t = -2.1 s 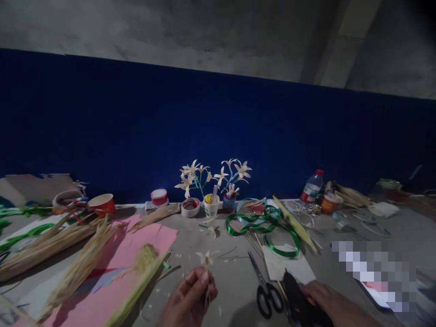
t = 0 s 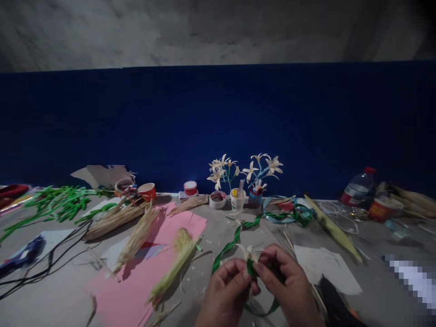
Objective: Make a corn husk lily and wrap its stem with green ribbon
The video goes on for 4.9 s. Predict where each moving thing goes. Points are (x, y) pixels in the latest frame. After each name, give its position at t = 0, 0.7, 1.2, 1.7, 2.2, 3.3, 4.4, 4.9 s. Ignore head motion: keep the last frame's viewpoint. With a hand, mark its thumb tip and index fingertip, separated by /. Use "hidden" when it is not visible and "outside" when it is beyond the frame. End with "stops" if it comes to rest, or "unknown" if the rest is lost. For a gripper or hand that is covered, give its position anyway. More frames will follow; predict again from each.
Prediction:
corn husk lily: (249, 255) (250, 259) (250, 260) (251, 262) (254, 262) (260, 263) (260, 259) (261, 256)
left hand: (250, 273)/(247, 278) (250, 277)/(249, 281) (252, 278)/(248, 278) (253, 280)/(251, 282) (252, 287)/(252, 281) (258, 271)/(252, 273) (252, 257)/(248, 264) (256, 261)/(251, 263)
right hand: (254, 260)/(263, 269) (253, 264)/(261, 274) (251, 266)/(259, 279) (254, 267)/(255, 273) (259, 269)/(262, 270) (262, 271)/(265, 268) (257, 263)/(262, 261) (258, 266)/(264, 262)

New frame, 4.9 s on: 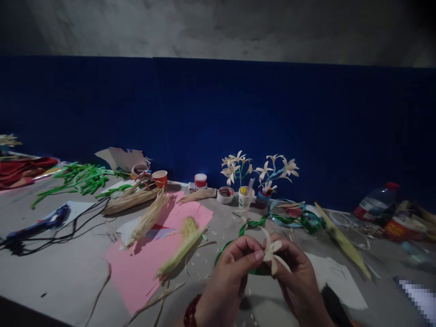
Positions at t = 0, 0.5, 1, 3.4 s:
corn husk lily: (270, 253) (276, 261) (280, 262) (249, 253)
green satin ribbon: (246, 228) (247, 228) (247, 228) (258, 236)
black hot glue gun: (336, 309) (336, 309) (336, 309) outside
left hand: (266, 256)/(260, 258) (272, 264)/(266, 263) (268, 260)/(264, 261) (255, 260)/(256, 272)
right hand: (267, 261)/(273, 259) (267, 268)/(270, 265) (272, 268)/(276, 269) outside/(353, 317)

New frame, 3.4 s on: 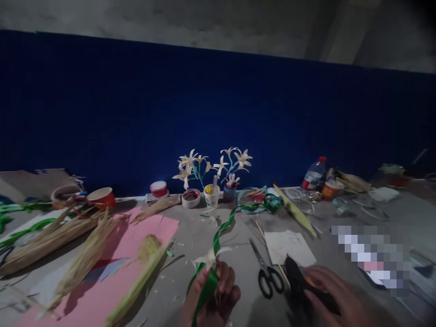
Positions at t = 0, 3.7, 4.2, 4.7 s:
corn husk lily: (209, 261) (227, 260) (206, 248) (228, 251)
green satin ribbon: (218, 238) (212, 246) (215, 240) (220, 234)
black hot glue gun: (305, 288) hidden hidden (314, 291)
left hand: (215, 267)/(218, 278) (229, 272)/(227, 281) (206, 258)/(204, 260) (230, 261)/(226, 262)

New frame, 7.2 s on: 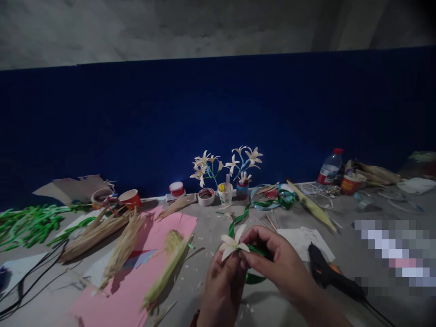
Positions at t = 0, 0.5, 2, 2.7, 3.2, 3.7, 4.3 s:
corn husk lily: (235, 245) (238, 246) (242, 249) (238, 252) (237, 255) (238, 254) (239, 246)
left hand: (238, 253)/(238, 250) (240, 252)/(244, 257) (245, 259)/(245, 248) (241, 260)/(243, 256) (238, 263)/(240, 270) (241, 259)/(244, 273) (239, 254)/(240, 256)
right hand: (242, 255)/(243, 248) (244, 257)/(247, 253) (249, 260)/(248, 252) (241, 262)/(246, 263) (240, 262)/(246, 264) (240, 261)/(248, 257) (240, 253)/(248, 256)

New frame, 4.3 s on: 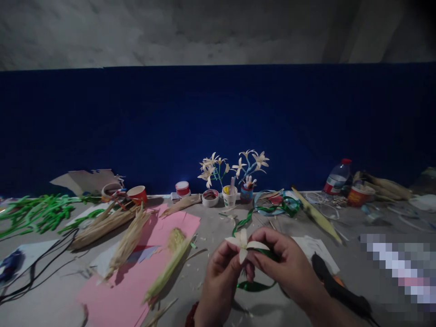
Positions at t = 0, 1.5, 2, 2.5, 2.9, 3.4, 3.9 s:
corn husk lily: (244, 247) (246, 245) (251, 241) (249, 237) (247, 241) (253, 236) (248, 234)
left hand: (244, 255)/(243, 257) (248, 253)/(252, 262) (250, 250)/(253, 261) (247, 251)/(246, 254) (249, 254)/(250, 259) (250, 252)/(251, 254) (247, 248)/(247, 253)
right hand: (245, 253)/(252, 257) (249, 254)/(254, 255) (248, 253)/(251, 258) (251, 247)/(255, 256) (246, 255)/(252, 259) (249, 247)/(257, 251) (246, 245)/(249, 243)

